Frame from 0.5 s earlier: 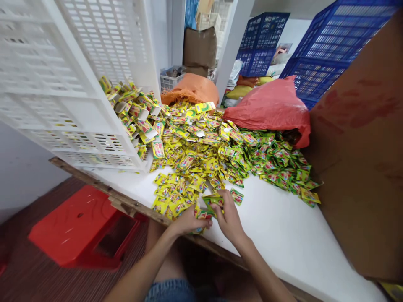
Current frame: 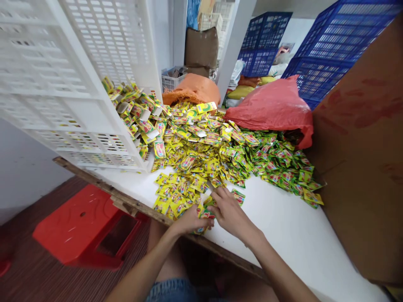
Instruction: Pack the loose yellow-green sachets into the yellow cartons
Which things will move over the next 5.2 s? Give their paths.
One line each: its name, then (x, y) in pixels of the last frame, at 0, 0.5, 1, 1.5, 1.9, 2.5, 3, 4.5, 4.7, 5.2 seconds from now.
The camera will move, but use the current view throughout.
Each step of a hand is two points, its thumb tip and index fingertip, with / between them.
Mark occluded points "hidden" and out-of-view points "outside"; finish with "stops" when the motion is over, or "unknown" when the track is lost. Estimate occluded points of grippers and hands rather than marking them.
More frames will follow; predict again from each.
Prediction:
yellow carton: (203, 220) (202, 218) (202, 218) (202, 217) (210, 220) (210, 225) (209, 223) hidden hidden hidden
small bunch of yellow-green sachets: (210, 203) (210, 205) (210, 205) (215, 212) hidden hidden hidden hidden hidden hidden
yellow carton: (159, 148) (159, 148) (159, 148) (159, 148) (159, 148) (159, 148) (159, 148) (158, 148) (159, 152) (186, 177)
left hand: (213, 224)/(213, 218) (214, 222)/(212, 217) (215, 224)/(214, 218) (212, 215)/(208, 202) (218, 219)/(212, 207) (212, 217)/(214, 216) (211, 216)/(214, 213) (169, 153)/(158, 143) (179, 156)/(171, 147) (190, 180)/(187, 173)
right hand: (209, 206)/(208, 203) (211, 204)/(212, 202) (208, 205)/(209, 201) (212, 216)/(210, 209) (219, 218)/(215, 215) stops

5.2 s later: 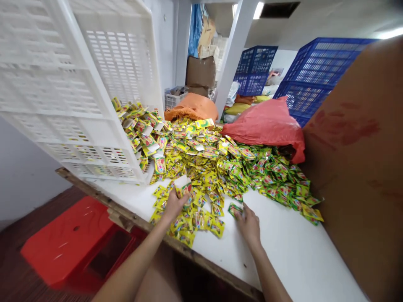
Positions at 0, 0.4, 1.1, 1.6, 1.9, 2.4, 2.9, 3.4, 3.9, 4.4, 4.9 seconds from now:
yellow carton: (184, 190) (189, 206) (196, 211) (212, 231) (217, 235) (215, 238) (216, 234) (212, 233) (215, 238) (215, 242) (217, 243)
green and yellow sachets: (236, 211) (228, 224) (217, 240) (230, 252) (228, 219) (223, 227) (225, 227) hidden hidden hidden hidden
left hand: (188, 193)/(185, 185) (195, 212)/(193, 208) (203, 219)/(202, 216) (219, 236)/(217, 233) (223, 251)/(220, 245) (224, 248)/(223, 246) (223, 249)/(222, 246) (223, 247)/(222, 246) (221, 237)/(218, 223) (218, 236)/(215, 229) (218, 233)/(222, 232)
right hand: (237, 211)/(241, 205) (228, 222)/(228, 225) (217, 241)/(222, 234) (225, 253)/(233, 258) (231, 213)/(233, 223) (220, 226)/(223, 231) (225, 226)/(221, 225) (217, 227)/(214, 233) (225, 235)/(222, 229) (226, 234)/(221, 233) (223, 237)/(221, 234)

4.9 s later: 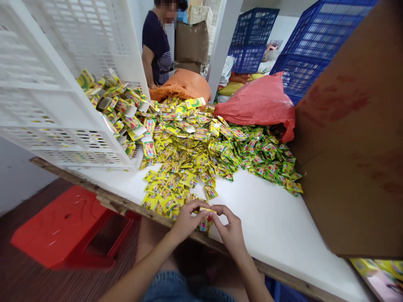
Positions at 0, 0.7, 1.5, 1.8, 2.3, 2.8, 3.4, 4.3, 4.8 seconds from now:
yellow carton: (205, 219) (229, 230) hidden hidden hidden hidden hidden hidden hidden
pink smartphone: (379, 284) (379, 284) outside outside outside outside outside stops
left hand: (208, 210)/(211, 209) (204, 210)/(204, 199) (206, 207)/(204, 201) stops
right hand: (213, 213)/(211, 210) (242, 228)/(235, 226) (400, 279)/outside outside outside outside outside/(400, 263) outside/(401, 263) outside/(400, 264)

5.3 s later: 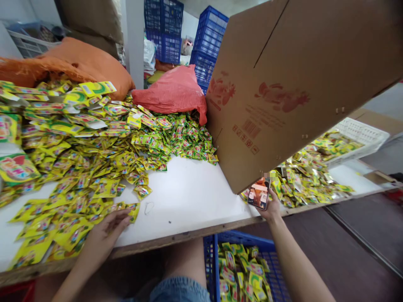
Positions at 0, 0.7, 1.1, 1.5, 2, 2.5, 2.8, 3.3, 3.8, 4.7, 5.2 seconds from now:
pink smartphone: (259, 192) (259, 192) (259, 192) (259, 193) (260, 192) (259, 192) (260, 195) (264, 199) (257, 211) (246, 209) (244, 207)
right hand: (268, 191)/(258, 186) (268, 191)/(258, 187) (268, 191)/(258, 187) (269, 191)/(259, 186) (269, 191)/(259, 187) (269, 191)/(259, 187) (264, 193)/(259, 189) (270, 197)/(261, 192) (267, 209)/(254, 203) (250, 206)/(243, 200) (246, 205)/(240, 199)

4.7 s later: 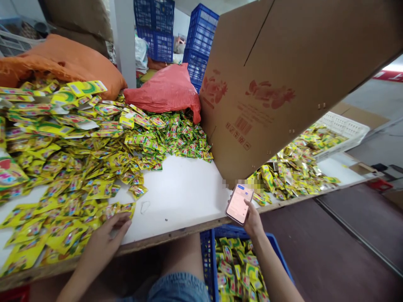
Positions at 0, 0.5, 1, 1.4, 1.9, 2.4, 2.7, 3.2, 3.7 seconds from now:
pink smartphone: (240, 203) (238, 202) (237, 202) (237, 202) (227, 200) (216, 200) (216, 200) (214, 201) (212, 204)

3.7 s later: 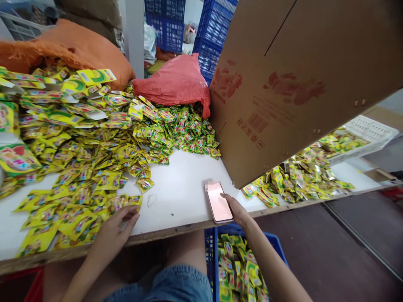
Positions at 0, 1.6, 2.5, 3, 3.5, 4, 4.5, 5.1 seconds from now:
pink smartphone: (219, 201) hidden (229, 190) (230, 189) (217, 190) (214, 192) stops
left hand: (138, 217)/(139, 210) (140, 216)/(140, 209) (139, 217)/(140, 209) (142, 215)/(143, 207) (205, 197)/(204, 186) (204, 211)/(209, 189) stops

